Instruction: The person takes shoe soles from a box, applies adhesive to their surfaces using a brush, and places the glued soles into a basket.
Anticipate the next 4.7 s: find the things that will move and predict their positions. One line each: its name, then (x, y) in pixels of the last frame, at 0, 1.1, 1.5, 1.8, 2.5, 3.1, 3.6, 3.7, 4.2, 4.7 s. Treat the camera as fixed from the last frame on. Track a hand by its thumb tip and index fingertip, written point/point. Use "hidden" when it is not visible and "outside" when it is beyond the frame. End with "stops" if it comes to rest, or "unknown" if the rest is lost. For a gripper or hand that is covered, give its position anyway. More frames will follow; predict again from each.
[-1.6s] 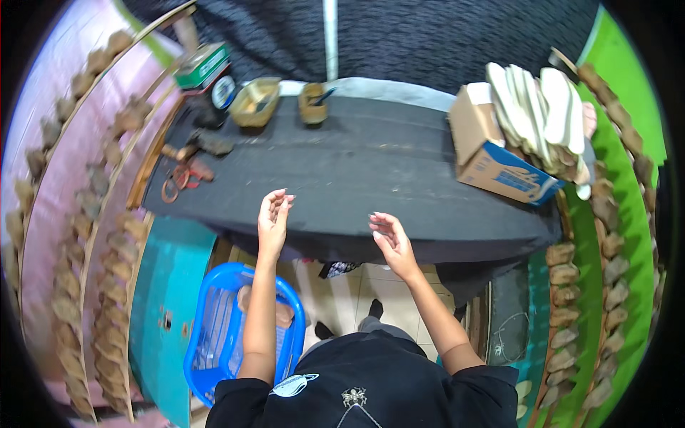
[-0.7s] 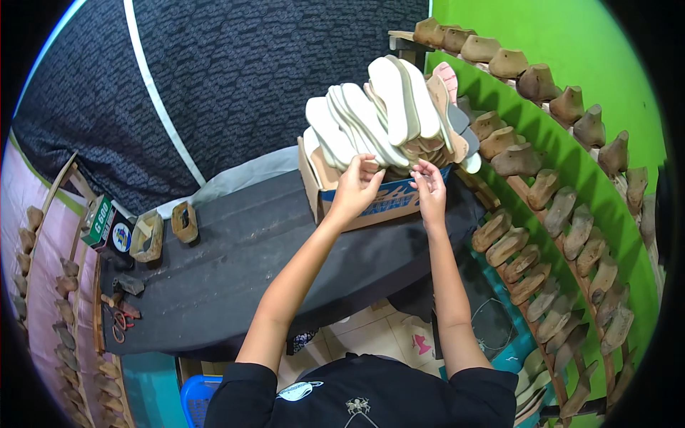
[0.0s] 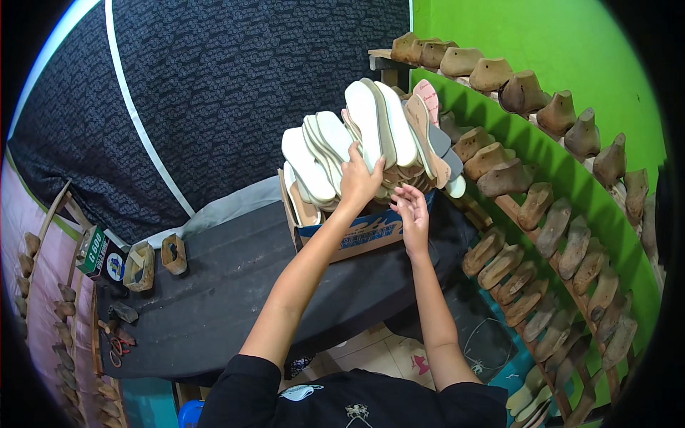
tan and white shoe sole: (365, 123) (197, 207) (161, 249) (164, 283) (198, 300) stops
left hand: (383, 161)/(355, 144) (221, 257)/(203, 230) (190, 285)/(177, 260) (158, 302)/(168, 284) (160, 293)/(179, 307) (166, 298)/(177, 301) (166, 299)/(177, 301) (166, 300)/(177, 302) (166, 300)/(175, 305) (166, 301)/(172, 306)
right hand: (401, 200)/(404, 186) (228, 273)/(236, 236) (200, 292)/(200, 260) (212, 301)/(208, 275) (197, 261)/(194, 240) (180, 257)/(181, 247) (182, 249)/(182, 242) (182, 250)/(182, 243) (182, 252)/(182, 246) (187, 239)/(188, 235)

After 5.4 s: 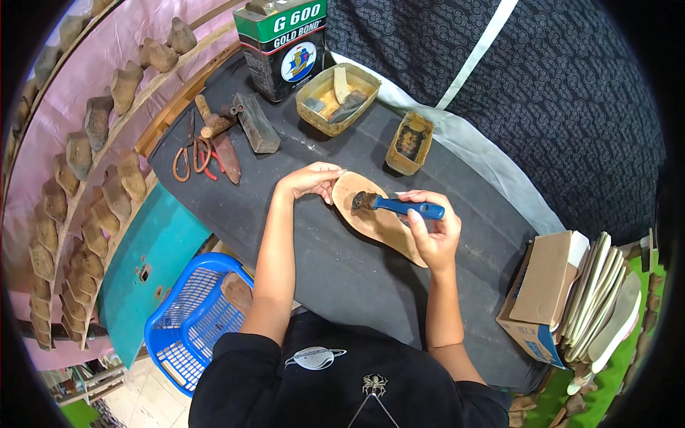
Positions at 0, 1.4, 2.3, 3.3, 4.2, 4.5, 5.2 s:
blue-handled glue brush: (398, 205) (391, 231) (389, 224) (407, 221) (393, 210) (410, 231) (415, 225)
right hand: (408, 212)/(414, 197) (395, 233)/(410, 221) (383, 228)/(407, 213) (404, 220)/(426, 212) (388, 218)/(415, 205) (407, 225)/(424, 210) (412, 219)/(430, 212)

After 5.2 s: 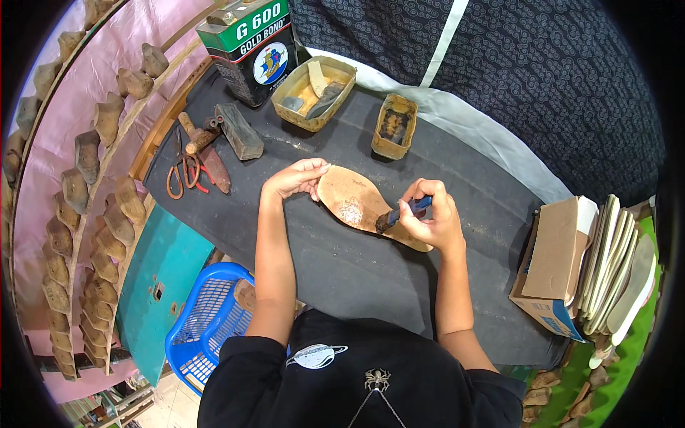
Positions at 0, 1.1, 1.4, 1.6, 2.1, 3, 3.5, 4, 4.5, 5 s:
blue-handled glue brush: (402, 212) (432, 133) (415, 139) (415, 139) (444, 141) (407, 191) (386, 177) (412, 183) (406, 183) (395, 166)
right hand: (403, 206)/(419, 196) (438, 136)/(460, 136) (418, 141)/(436, 137) (418, 143)/(435, 137) (450, 149)/(473, 157) (407, 181)/(420, 167) (391, 175)/(409, 163) (415, 174)/(433, 162) (409, 173)/(424, 164) (403, 167)/(423, 158)

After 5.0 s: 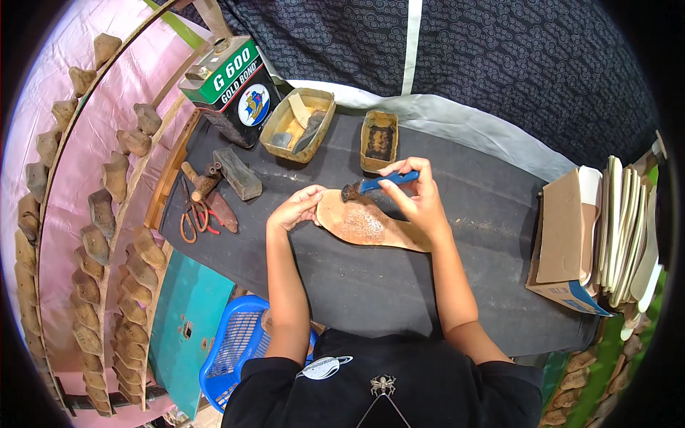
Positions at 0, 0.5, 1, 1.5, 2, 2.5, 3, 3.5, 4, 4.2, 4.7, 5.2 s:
blue-handled glue brush: (380, 183) (406, 189) (405, 190) (408, 151) (390, 154) (400, 153) (424, 175) (424, 224) (409, 236) (420, 241) (417, 240) (410, 228)
right hand: (388, 182)/(405, 170) (408, 176)/(424, 165) (409, 177)/(423, 166) (413, 162)/(428, 154) (395, 166)/(403, 154) (408, 164)/(417, 155) (434, 169)/(453, 165) (429, 222)/(447, 215) (412, 237)/(428, 230) (421, 238)/(432, 232) (420, 237)/(432, 233) (418, 228)/(434, 223)

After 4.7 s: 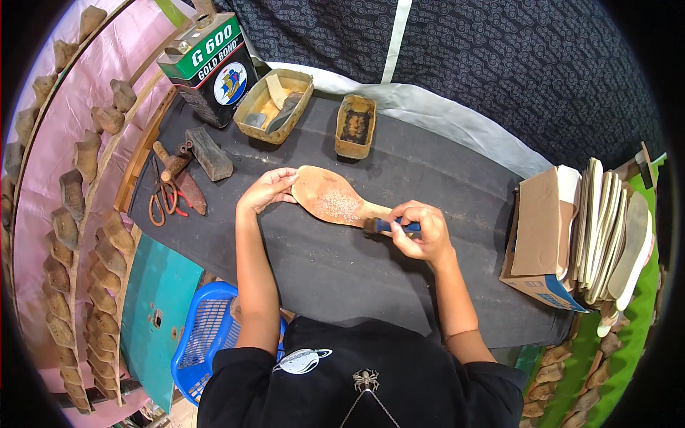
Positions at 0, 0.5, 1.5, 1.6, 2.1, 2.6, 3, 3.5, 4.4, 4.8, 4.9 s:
blue-handled glue brush: (392, 226) (385, 213) (417, 210) (409, 202) (419, 201) (412, 192) (417, 156) (373, 127) (422, 178) (425, 238) (423, 239)
right hand: (395, 223)/(407, 219) (392, 214)/(410, 209) (422, 198)/(436, 193) (416, 195)/(432, 190) (429, 185)/(442, 180) (424, 178)/(436, 174) (441, 147)/(454, 145) (377, 124)/(389, 116) (432, 179)/(462, 179) (431, 239)/(460, 238) (428, 239)/(455, 240)

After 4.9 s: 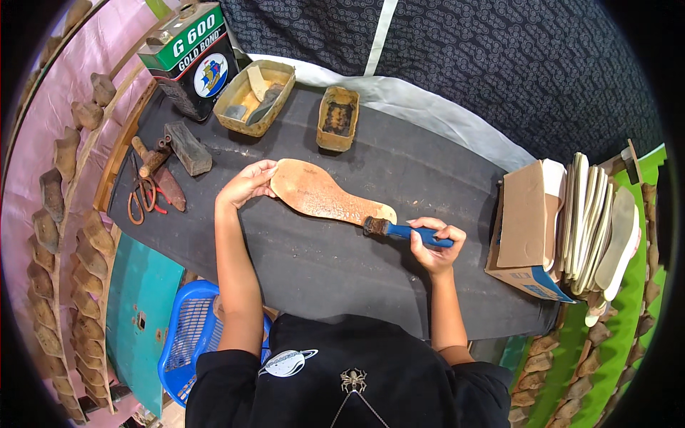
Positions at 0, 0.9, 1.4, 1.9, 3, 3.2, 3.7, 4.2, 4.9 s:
blue-handled glue brush: (408, 232) (425, 233) (412, 225) (425, 221) (415, 236) (438, 230) (424, 215) (416, 208) (420, 206)
right hand: (412, 233)/(441, 233) (430, 226)/(453, 226) (425, 221)/(448, 221) (436, 217)/(458, 217) (423, 233)/(446, 229) (444, 226)/(463, 225) (440, 209)/(458, 207) (434, 204)/(449, 202) (439, 200)/(451, 201)

